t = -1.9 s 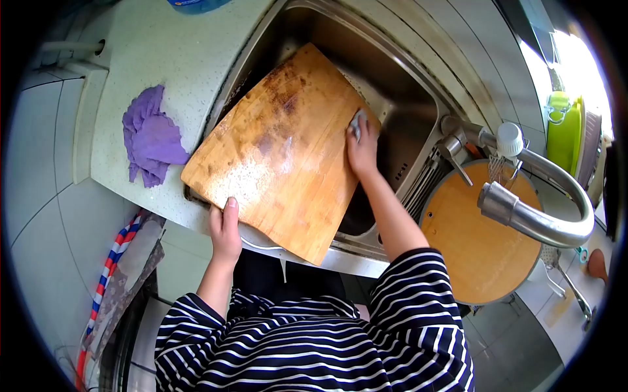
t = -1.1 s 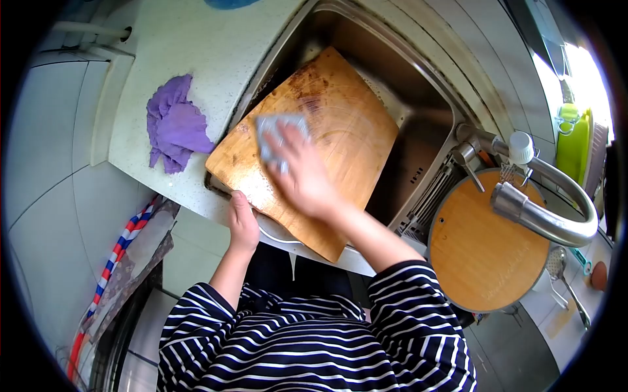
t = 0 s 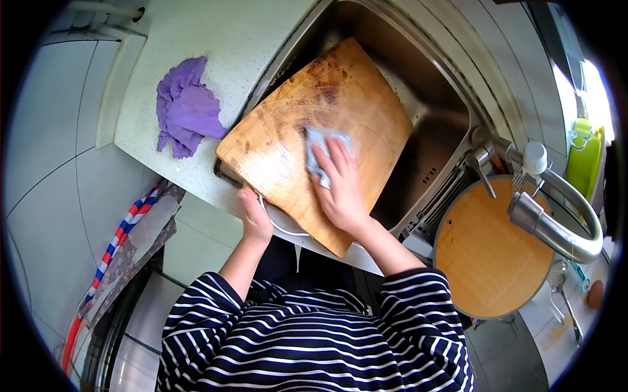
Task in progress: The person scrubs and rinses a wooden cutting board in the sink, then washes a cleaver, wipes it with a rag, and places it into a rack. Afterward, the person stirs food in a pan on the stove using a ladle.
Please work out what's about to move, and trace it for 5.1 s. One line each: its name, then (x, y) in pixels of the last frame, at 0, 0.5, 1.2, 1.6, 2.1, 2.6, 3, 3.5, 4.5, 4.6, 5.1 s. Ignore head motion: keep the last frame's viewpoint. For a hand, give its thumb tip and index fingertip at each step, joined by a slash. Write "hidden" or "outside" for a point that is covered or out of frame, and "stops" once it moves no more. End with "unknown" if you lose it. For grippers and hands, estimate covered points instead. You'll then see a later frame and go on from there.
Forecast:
gray scouring cloth: (328, 151) (372, 200) (374, 190) (382, 178) (408, 118) (378, 125) (350, 79) (323, 60) (330, 57) (338, 53) (305, 92)
left hand: (237, 193)/(258, 165) (234, 185)/(250, 164) (241, 179)/(248, 162) (244, 180)/(250, 164) (248, 178)/(254, 164) (249, 178)/(258, 166) (250, 180)/(256, 166) stops
right hand: (317, 178)/(317, 146) (358, 218)/(370, 194) (361, 204)/(378, 184) (370, 194)/(387, 173) (399, 119)/(410, 113) (369, 140)/(380, 121) (342, 91)/(346, 71) (318, 73)/(320, 53) (324, 59)/(327, 51) (328, 54)/(334, 43) (296, 117)/(297, 85)

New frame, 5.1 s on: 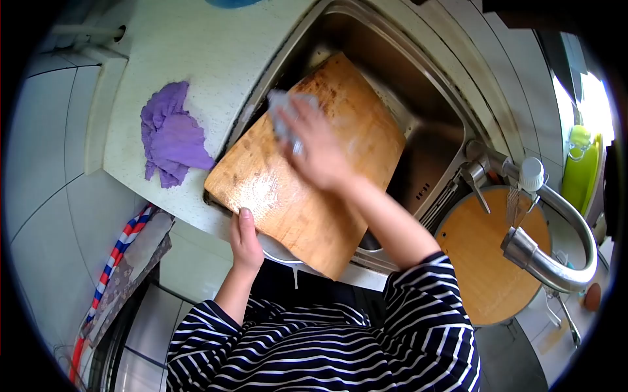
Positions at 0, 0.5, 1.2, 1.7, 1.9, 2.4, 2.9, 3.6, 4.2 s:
gray scouring cloth: (291, 116) (316, 93) (332, 132) (398, 135) (380, 181) (348, 134) (341, 125) (241, 169) (232, 184)
left hand: (240, 211)/(254, 198) (239, 211)/(249, 196) (238, 210)/(249, 195) (237, 208)/(250, 193) (238, 208)/(248, 193) (237, 208)/(247, 192) (237, 208)/(251, 195) (226, 217)/(244, 192) (220, 228)/(233, 190)
right hand: (283, 143)/(283, 108) (304, 109)/(312, 84) (315, 152)/(322, 122) (388, 137)/(396, 131) (361, 191)/(377, 173) (333, 153)/(342, 127) (327, 144)/(334, 118) (248, 204)/(230, 172) (238, 221)/(215, 193)

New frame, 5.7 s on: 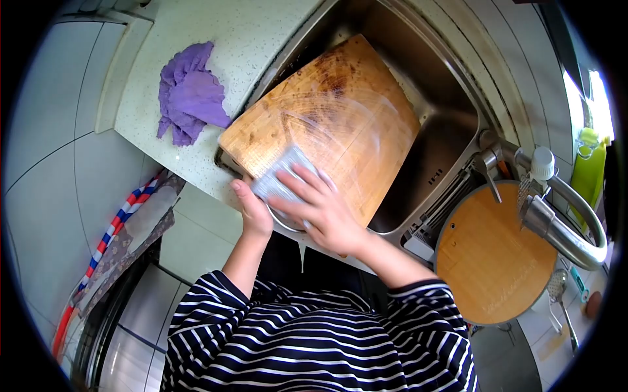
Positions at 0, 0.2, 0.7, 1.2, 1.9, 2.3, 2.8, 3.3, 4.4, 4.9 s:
gray scouring cloth: (289, 180) (341, 197) (342, 229) (356, 223) (383, 180) (414, 113) (360, 139) (318, 101) (357, 42) (345, 59)
left hand: (228, 183)/(259, 158) (234, 181)/(262, 158) (248, 167)/(258, 156) (247, 167)/(258, 156) (247, 168)/(256, 157) (247, 168)/(259, 156) (247, 171)/(256, 157) (248, 170)/(258, 159) (249, 173)/(264, 165) (253, 173)/(264, 163)
right hand: (297, 216)/(275, 199) (341, 227)/(331, 204) (331, 254)/(327, 232) (342, 240)/(350, 215) (369, 196)/(384, 177) (408, 114)/(416, 107) (352, 157)/(357, 134) (310, 123)/(312, 91) (353, 43)/(360, 36) (340, 64)/(343, 52)

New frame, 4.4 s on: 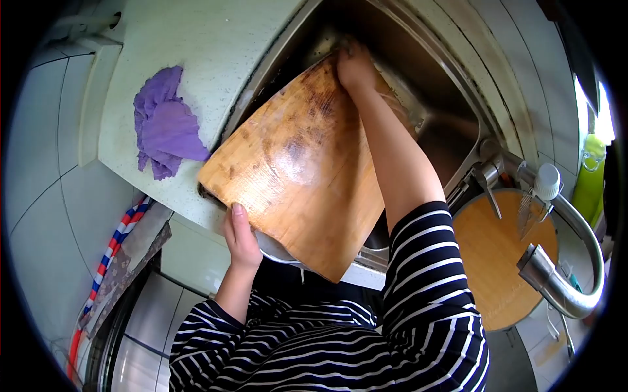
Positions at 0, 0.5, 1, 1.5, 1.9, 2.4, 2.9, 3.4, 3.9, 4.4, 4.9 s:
gray scouring cloth: (345, 45) (332, 68) (328, 54) (348, 50) (403, 115) (379, 114) (362, 197) (368, 139) (345, 137) (301, 148) (228, 185)
left hand: (232, 206)/(250, 192) (237, 206)/(249, 190) (234, 205)/(253, 200) (236, 207)/(248, 191) (234, 205)/(250, 191) (233, 204)/(244, 185) (229, 203)/(241, 184) (231, 202)/(243, 185) (230, 204)/(244, 185) (222, 211)/(243, 186) (210, 230)/(232, 183)
right hand: (341, 47)/(348, 38) (326, 74)/(330, 59) (318, 54)/(324, 45) (342, 52)/(350, 43) (396, 114)/(404, 107) (372, 123)/(383, 106) (341, 212)/(363, 184) (349, 153)/(365, 129) (329, 156)/(337, 125) (290, 174)/(290, 136) (234, 228)/(209, 196)

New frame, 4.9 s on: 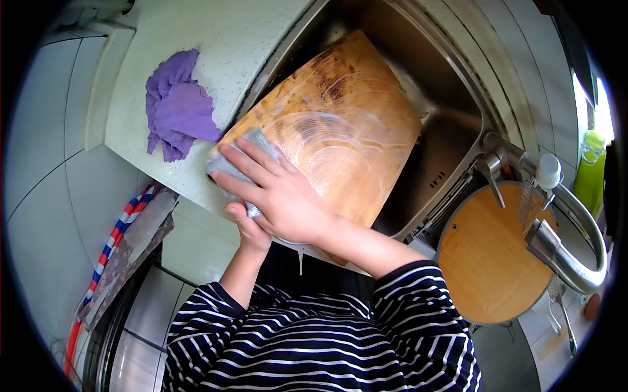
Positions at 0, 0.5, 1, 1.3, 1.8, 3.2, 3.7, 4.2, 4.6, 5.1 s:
rectangular wooden cutting board: (327, 144) (319, 142) (324, 147) (329, 153) (343, 151) (341, 143) (341, 141) (343, 143) (341, 142) (338, 142)
gray scouring cloth: (242, 165) (272, 190) (349, 218) (294, 214) (385, 192) (414, 117) (402, 108) (346, 75) (307, 86) (386, 73)
left hand: (221, 210)/(243, 166) (226, 211)/(255, 166) (227, 199)/(256, 172) (227, 191)/(253, 164) (234, 185)/(247, 160) (240, 181)/(250, 164) (244, 180)/(249, 164) (273, 181)/(257, 159) stops
right hand: (247, 208)/(223, 174) (277, 222)/(252, 197) (337, 240)/(331, 213) (297, 249)/(278, 220) (371, 200)/(386, 181) (401, 119)/(412, 109) (394, 111)/(403, 98) (335, 86)/(341, 64) (296, 105)/(297, 79) (377, 71)/(386, 66)

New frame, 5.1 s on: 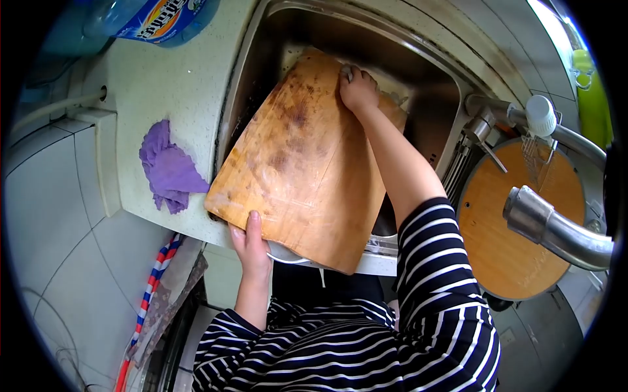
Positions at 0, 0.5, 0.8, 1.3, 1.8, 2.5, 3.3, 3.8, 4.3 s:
gray scouring cloth: (349, 73) (341, 85) (372, 112) (393, 100) (382, 130) (298, 119) (274, 227) (288, 222) (378, 155)
right hand: (339, 75)/(348, 66) (332, 95)/(336, 79) (364, 123)/(375, 104) (386, 103)/(395, 93) (370, 142)/(382, 123) (287, 137)/(289, 109) (290, 257)/(262, 235) (293, 252)/(275, 222) (364, 168)/(375, 147)

